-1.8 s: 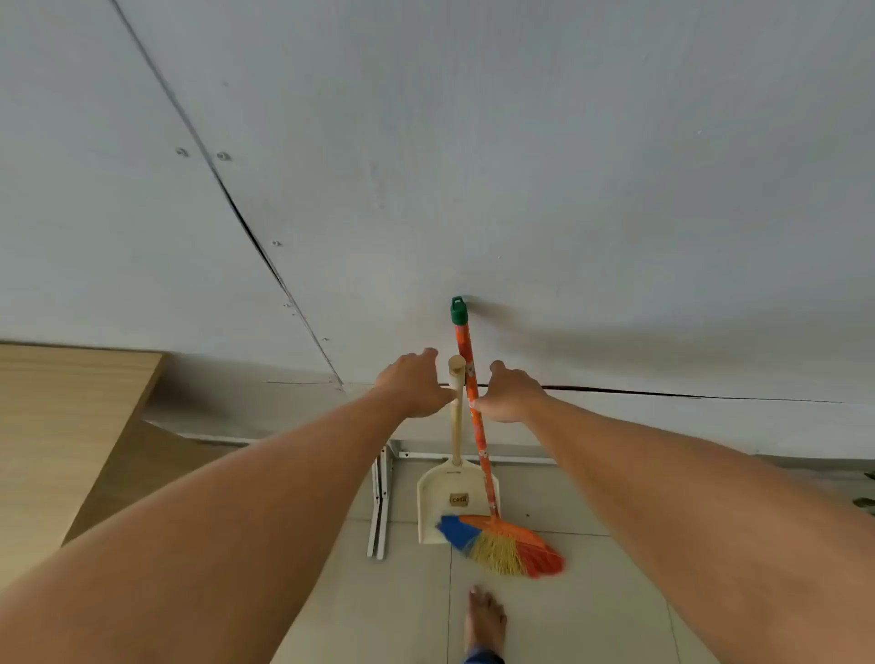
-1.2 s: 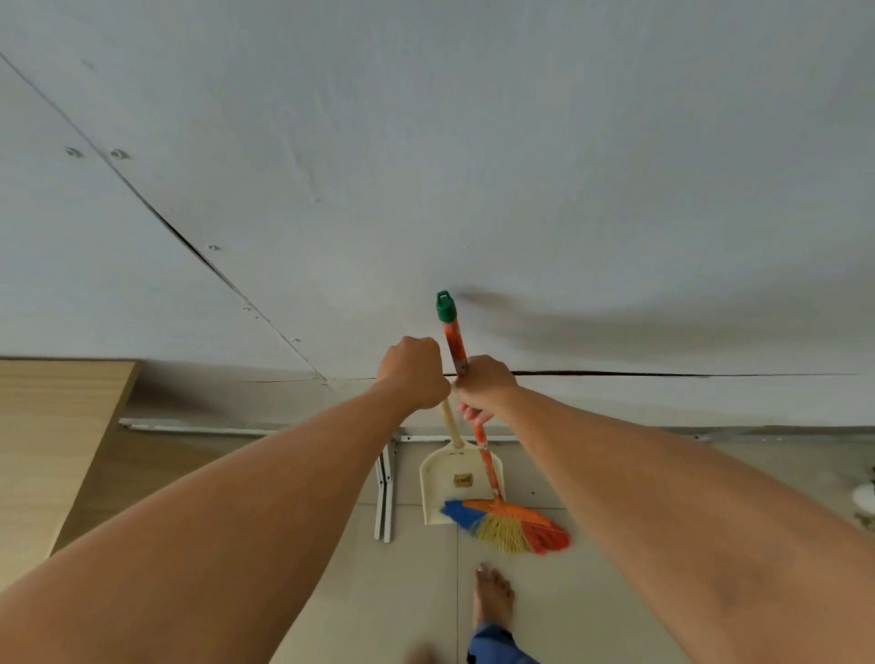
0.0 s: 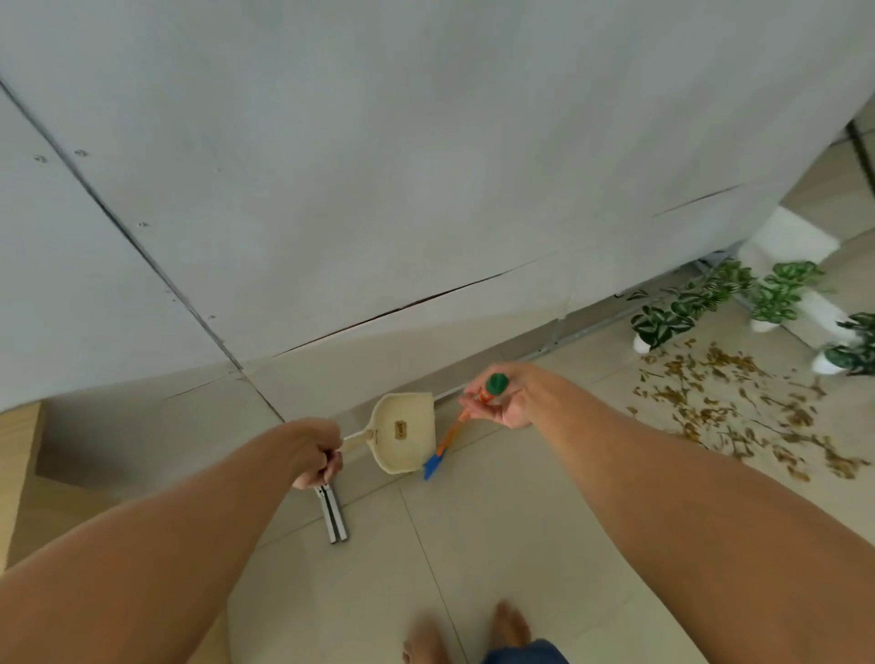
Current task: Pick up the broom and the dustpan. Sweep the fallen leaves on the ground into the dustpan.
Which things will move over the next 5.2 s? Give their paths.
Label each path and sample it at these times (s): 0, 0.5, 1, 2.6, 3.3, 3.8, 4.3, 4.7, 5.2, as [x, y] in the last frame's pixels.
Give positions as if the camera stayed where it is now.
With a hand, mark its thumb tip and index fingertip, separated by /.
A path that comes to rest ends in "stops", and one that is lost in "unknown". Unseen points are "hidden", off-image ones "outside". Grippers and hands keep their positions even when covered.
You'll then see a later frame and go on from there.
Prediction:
orange broom with multicolored bristles: [454, 429] [671, 484] [841, 544] outside outside outside outside outside outside
cream long-handled dustpan: [396, 433] [554, 493] [711, 518] [841, 385] [848, 377] [848, 366] [853, 371] stops
pile of dry fallen leaves: [738, 404] [738, 404] [738, 404] [764, 407] [767, 405] [750, 402] stops
left hand: [335, 454]/[339, 457] [551, 500]/[539, 493] [691, 515]/[686, 506] [855, 394]/[858, 380] [862, 381]/[871, 368] [864, 378]/[874, 363] [862, 374]/[865, 360] [853, 378]/[857, 362] [855, 378]/[851, 361]
right hand: [468, 404]/[465, 405] [686, 522]/[693, 521] outside/[874, 615] outside outside outside outside outside outside

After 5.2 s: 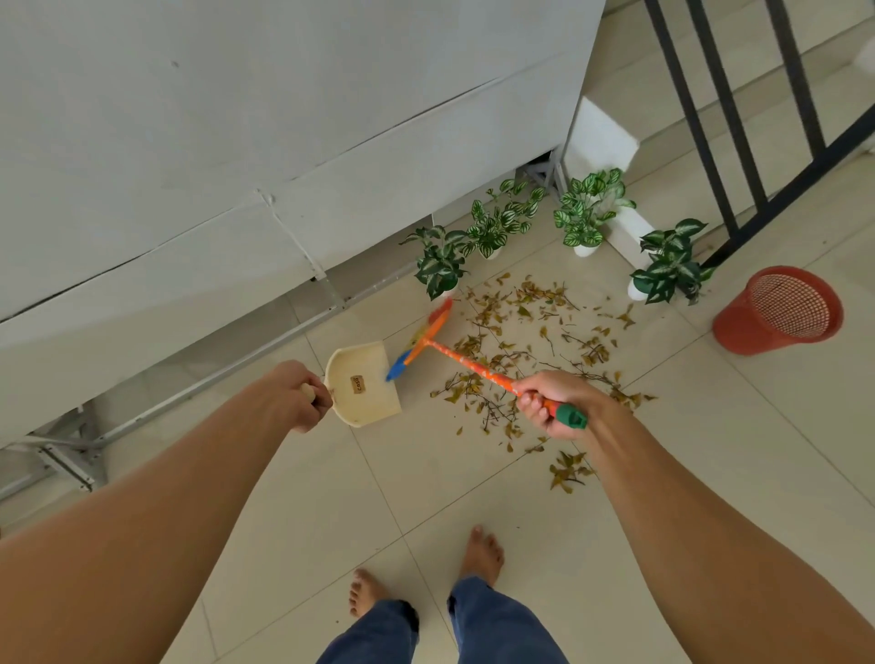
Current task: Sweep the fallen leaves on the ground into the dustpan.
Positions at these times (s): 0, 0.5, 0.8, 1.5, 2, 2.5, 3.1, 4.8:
orange broom with multicolored bristles: [459, 359] [473, 345] [482, 341] [470, 346] [464, 347] [477, 350] [506, 319] [503, 298]
cream long-handled dustpan: [358, 385] [346, 389] [354, 386] [345, 397] [348, 404] [357, 397] [389, 373] [396, 342]
pile of dry fallen leaves: [530, 350] [524, 348] [526, 347] [526, 346] [524, 351] [525, 351] [526, 351] [517, 337]
left hand: [318, 401]/[309, 383] [307, 406]/[302, 388] [317, 400]/[312, 383] [309, 405]/[304, 386] [313, 407]/[305, 389] [317, 401]/[310, 381] [347, 380]/[341, 362] [356, 331]/[355, 310]
right hand: [512, 389]/[505, 393] [522, 373]/[514, 377] [531, 376]/[522, 377] [520, 375]/[510, 379] [512, 374]/[503, 377] [528, 379]/[520, 382] [549, 341]/[539, 345] [554, 318]/[545, 324]

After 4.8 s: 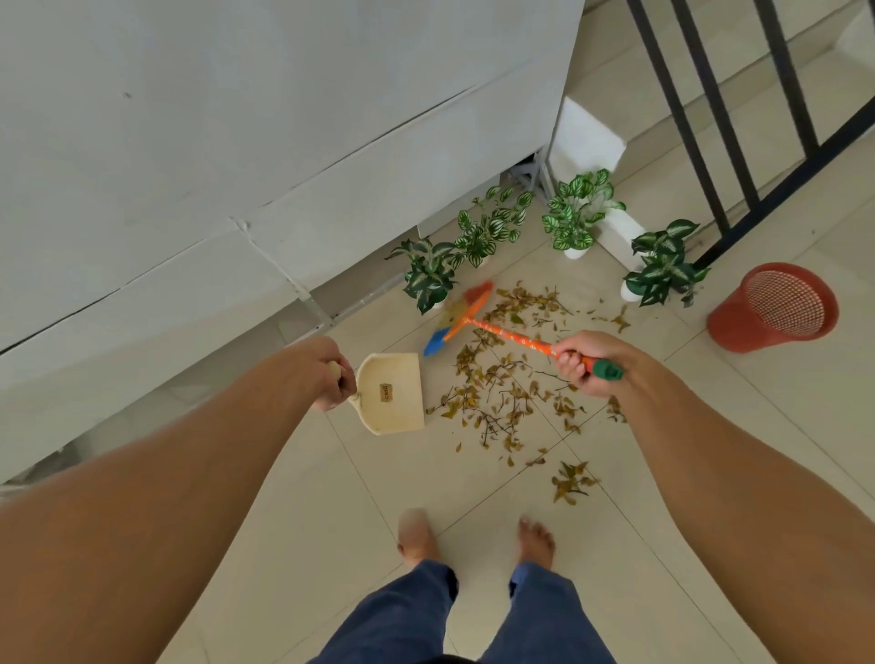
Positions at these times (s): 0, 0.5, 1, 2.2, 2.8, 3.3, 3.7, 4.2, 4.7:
orange broom with multicolored bristles: [498, 331] [537, 321] [562, 334] [621, 336] [631, 337] [663, 371] [671, 377] [649, 399] [656, 428]
cream long-handled dustpan: [386, 393] hidden hidden hidden hidden hidden hidden [458, 447] [444, 451]
pile of dry fallen leaves: [514, 372] [558, 373] [569, 374] [599, 384] [605, 384] [608, 394] [600, 404] [571, 428] [564, 443]
right hand: [553, 353]/[542, 356] [594, 353]/[581, 354] [620, 351]/[606, 355] [664, 378]/[653, 378] [662, 382]/[652, 379] [687, 407]/[670, 398] [686, 406]/[682, 402] [667, 438]/[659, 430] [687, 476]/[691, 483]

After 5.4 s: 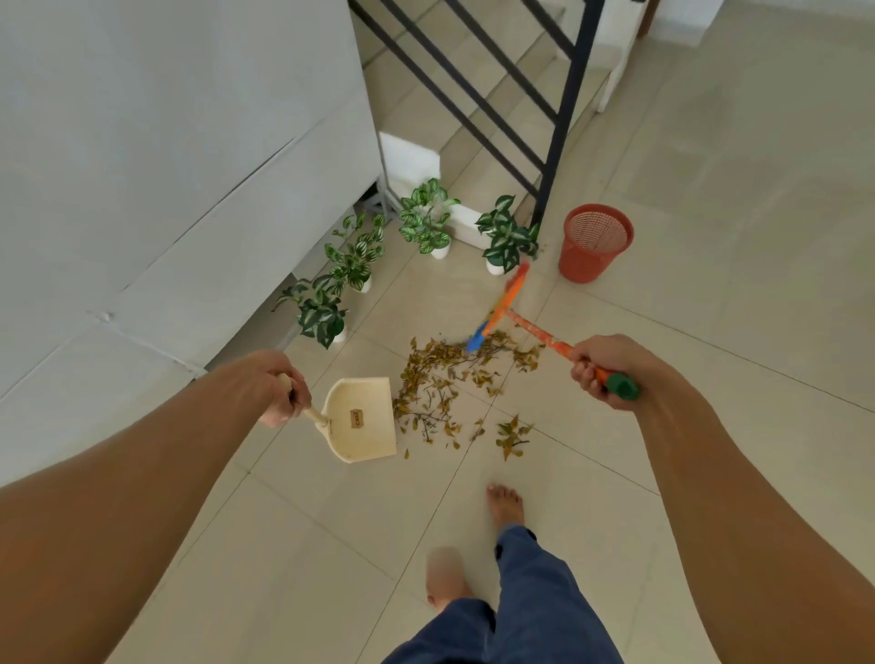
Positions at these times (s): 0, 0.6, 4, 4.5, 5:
orange broom with multicolored bristles: [533, 330] [547, 394] [492, 459] [543, 405] [589, 355]
cream long-handled dustpan: [355, 419] [368, 421] [418, 590] [472, 506] [493, 449]
pile of dry fallen leaves: [451, 381] [454, 385] [488, 407] [529, 363] [550, 337]
left hand: [301, 398]/[297, 379] [309, 412]/[305, 393] [365, 595]/[350, 597] [426, 507]/[414, 498] [447, 458]/[436, 448]
right hand: [572, 361]/[564, 362] [578, 425]/[581, 434] [549, 457]/[540, 461] [623, 391]/[597, 392] [663, 341]/[640, 349]

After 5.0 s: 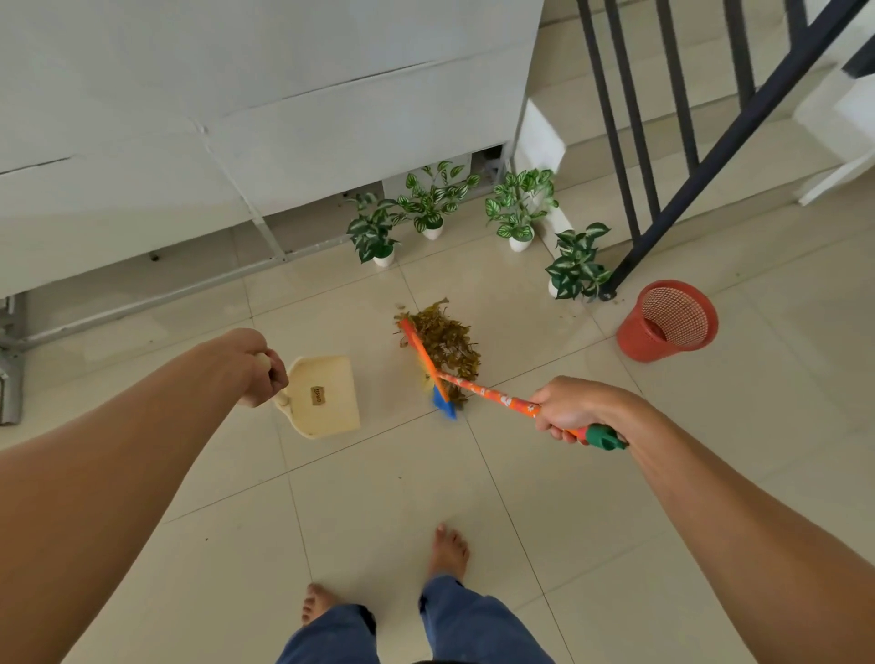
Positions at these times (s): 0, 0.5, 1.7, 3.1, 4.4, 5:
orange broom with multicolored bristles: [473, 387] [444, 381] [452, 337] [469, 307] [415, 349] [378, 368]
cream long-handled dustpan: [317, 396] [311, 400] [328, 389] [329, 354] [321, 356] hidden
pile of dry fallen leaves: [446, 346] [443, 345] [444, 353] [438, 342] [386, 345] [373, 360]
left hand: [271, 372]/[263, 356] [269, 380]/[261, 365] [274, 383]/[267, 367] [291, 321]/[288, 306] [318, 337]/[325, 331] unknown
right hand: [543, 423]/[528, 418] [489, 421]/[481, 422] [467, 356]/[453, 339] [506, 345]/[504, 330] [452, 412]/[453, 406] [403, 438]/[404, 423]

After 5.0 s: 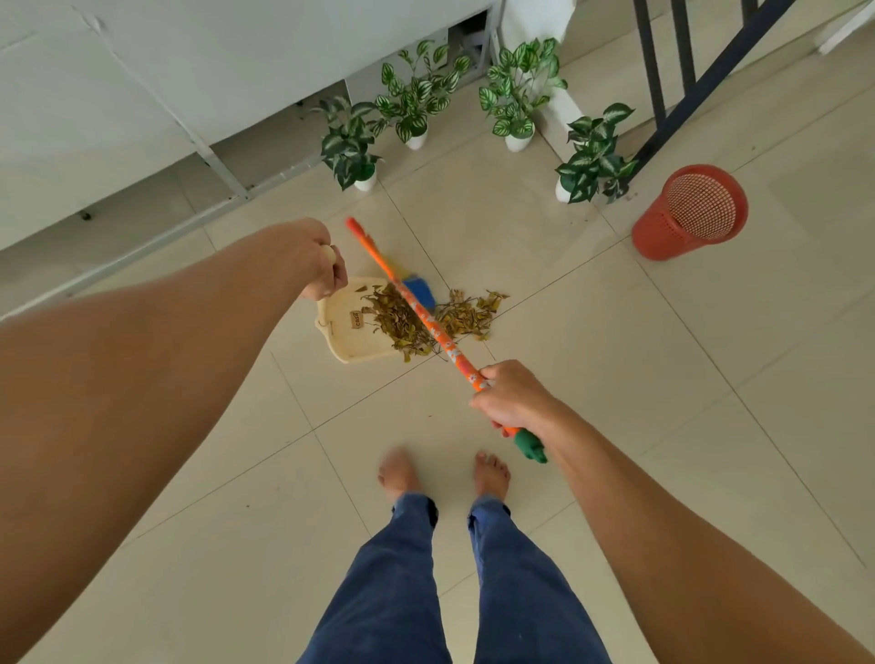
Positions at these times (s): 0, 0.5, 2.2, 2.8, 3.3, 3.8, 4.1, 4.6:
orange broom with multicolored bristles: [432, 326] [395, 324] [437, 375] [408, 385] [373, 417] [352, 434] [372, 435] [381, 435]
cream long-handled dustpan: hidden hidden hidden hidden [286, 426] [288, 431] [291, 435] [288, 449]
pile of dry fallen leaves: [427, 318] [391, 325] [405, 393] [371, 399] [307, 424] [299, 437] [301, 437] [292, 459]
right hand: [482, 403]/[473, 383] [449, 403]/[443, 391] [523, 451]/[501, 422] [482, 470]/[466, 447] [452, 496]/[436, 458] [429, 513]/[416, 497] [429, 518]/[416, 497] [464, 524]/[446, 499]

